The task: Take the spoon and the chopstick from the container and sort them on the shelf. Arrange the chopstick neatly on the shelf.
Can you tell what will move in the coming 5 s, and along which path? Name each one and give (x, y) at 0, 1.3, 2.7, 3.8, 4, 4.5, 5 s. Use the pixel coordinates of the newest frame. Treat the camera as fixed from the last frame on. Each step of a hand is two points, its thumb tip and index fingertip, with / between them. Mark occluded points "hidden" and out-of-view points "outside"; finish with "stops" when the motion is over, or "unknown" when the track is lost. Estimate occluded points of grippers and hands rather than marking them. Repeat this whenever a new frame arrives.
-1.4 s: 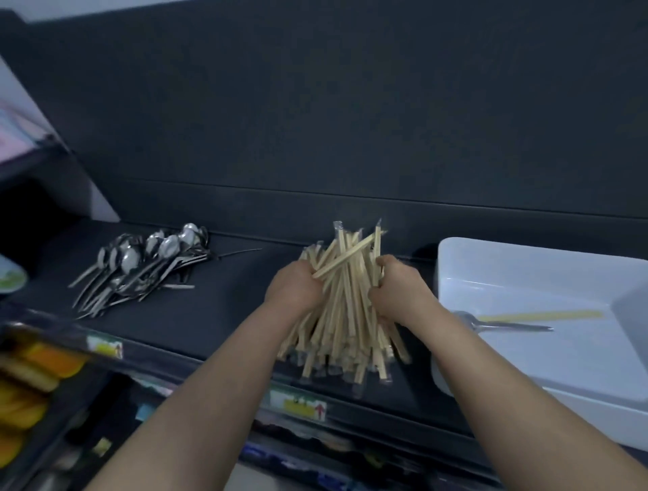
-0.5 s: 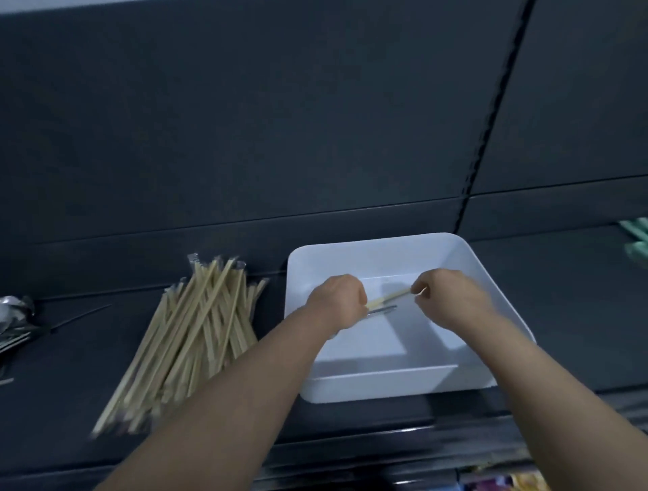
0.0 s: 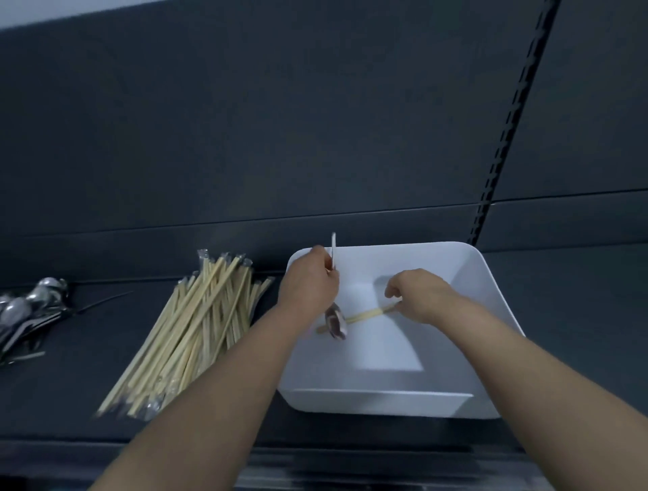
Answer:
white plastic container: (395, 332) (395, 332) (395, 332) (432, 309) (499, 312) outside (599, 319)
metal spoon: (335, 296) outside hidden hidden hidden hidden hidden
large pile of wrapped chopsticks: (187, 336) (187, 336) (187, 336) (187, 336) (187, 336) (187, 336) (201, 344)
left hand: (330, 267)/(327, 269) (49, 318)/(47, 320) (33, 341)/(51, 336) (304, 304)/(308, 316) (362, 302)/(378, 313) (430, 309)/(438, 302) (204, 304)/(213, 293)
right hand: (396, 302)/(386, 292) (174, 317)/(178, 309) (80, 342)/(84, 335) (353, 343)/(372, 352) (452, 327)/(466, 363) (495, 324)/(494, 316) (242, 322)/(251, 308)

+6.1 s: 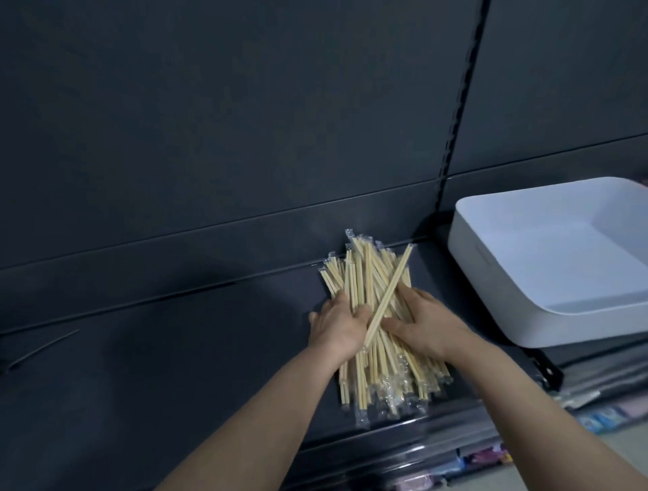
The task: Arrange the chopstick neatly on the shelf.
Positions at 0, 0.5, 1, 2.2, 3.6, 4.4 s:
bundle of wrapped chopsticks: hidden hidden (319, 300) (139, 316) (160, 370) (178, 306)
left hand: (362, 299)/(339, 286) (381, 296)/(355, 311) (327, 280)/(330, 282) (164, 294)/(154, 295) (127, 375)/(145, 339) (145, 322)/(165, 286)
right hand: (379, 316)/(393, 277) (384, 301)/(391, 297) (415, 303)/(405, 286) (155, 358)/(148, 339) (195, 364)/(185, 343) (212, 302)/(201, 278)

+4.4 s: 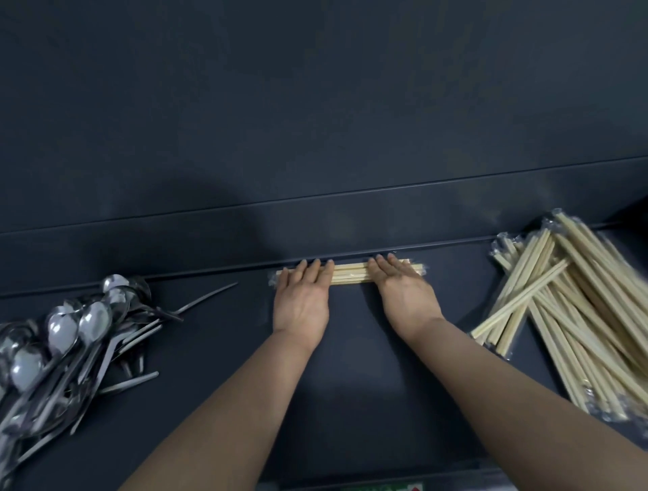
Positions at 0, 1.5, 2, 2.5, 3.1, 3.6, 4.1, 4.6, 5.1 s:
bundle of wrapped chopsticks: hidden (636, 257) outside outside outside (637, 219) (495, 257) (426, 302) (347, 336)
left hand: (310, 285)/(328, 249) (612, 307)/(615, 298) (609, 285)/(540, 274) (641, 280)/(598, 290) (601, 276)/(552, 266) outside/(640, 205) (548, 246)/(535, 228) (476, 271)/(467, 270) (308, 304)/(281, 291)
right hand: (389, 273)/(371, 244) (606, 264)/(600, 265) outside outside outside outside (467, 300)/(462, 252) (401, 357)/(392, 327) (387, 363)/(390, 352)

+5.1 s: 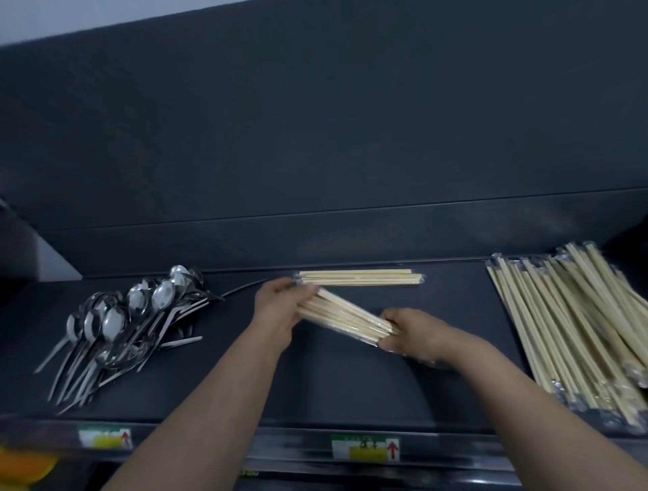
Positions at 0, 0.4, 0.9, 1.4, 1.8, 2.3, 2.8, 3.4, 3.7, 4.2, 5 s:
bundle of wrapped chopsticks: (346, 317) (350, 334) (350, 336) (349, 331) (360, 303) (359, 296) (354, 296) stops
left hand: (317, 287)/(299, 279) (333, 337)/(336, 305) (299, 308)/(299, 298) (334, 341)/(337, 317) (342, 304)/(350, 287) (329, 279)/(302, 265) (349, 302)/(335, 271) (346, 294)/(334, 268) (375, 294)/(378, 274) (551, 308)/(524, 313) (604, 260)/(575, 253)
right hand: (378, 342)/(380, 333) (371, 350)/(366, 303) (368, 359)/(380, 309) (375, 340)/(369, 307) (404, 309)/(382, 276) (382, 296)/(408, 259) (369, 301)/(380, 269) (375, 295)/(382, 269) (413, 308)/(420, 287) (604, 330)/(589, 306) (568, 318)/(559, 269)

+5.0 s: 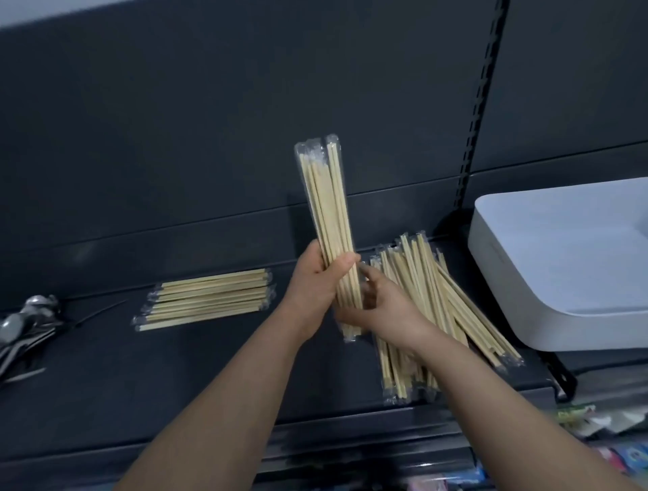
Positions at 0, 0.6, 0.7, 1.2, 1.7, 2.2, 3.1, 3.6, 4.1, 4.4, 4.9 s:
bundle of wrapped chopsticks: (332, 238) (320, 275) (310, 274) (192, 342) (183, 342) (191, 333) (202, 335) (191, 340) (188, 340) (195, 340) (189, 335)
left hand: (357, 255)/(349, 249) (339, 275)/(339, 270) (328, 271)/(328, 269) (160, 315)/(150, 320) (151, 333)/(140, 309) (151, 344)/(173, 312) (165, 367)/(179, 351) (173, 359)/(131, 316) (172, 351)/(172, 317) (183, 365)/(186, 324) (187, 356)/(181, 312)
right hand: (334, 310)/(347, 263) (316, 325)/(309, 293) (309, 326)/(304, 297) (242, 348)/(230, 335) (199, 344)/(206, 315) (233, 338)/(211, 302) (232, 363)/(225, 337) (207, 349)/(243, 300) (187, 360)/(220, 315) (199, 359)/(222, 320) (186, 360)/(216, 313)

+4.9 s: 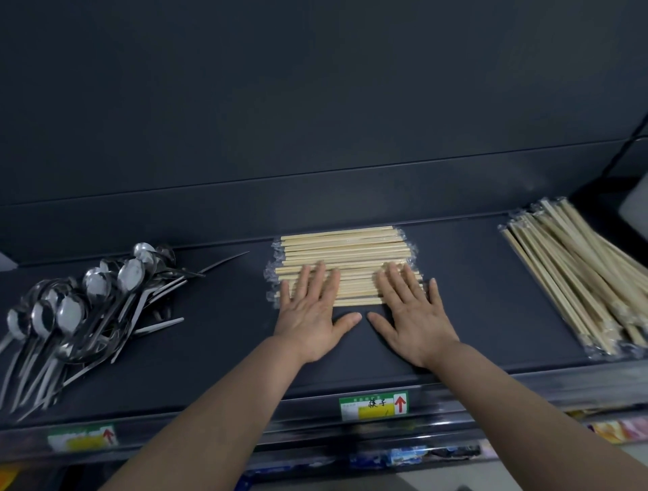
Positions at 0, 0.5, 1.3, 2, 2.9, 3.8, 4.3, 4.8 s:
bundle of wrapped chopsticks: hidden hidden hidden hidden (559, 181) (546, 229) (424, 267) (349, 308)
left hand: (357, 308)/(335, 264) (317, 275)/(279, 252) (414, 264)/(416, 255) (557, 246)/(564, 252) (589, 173)/(592, 163) (582, 198)/(589, 199) (417, 232)/(401, 238) (303, 290)/(272, 285)
right hand: (372, 311)/(383, 265) (370, 270)/(401, 238) (462, 282)/(455, 266) (597, 269)/(614, 249) (547, 246)/(548, 232) (528, 282)/(512, 254) (457, 298)/(463, 291) (379, 319)/(372, 281)

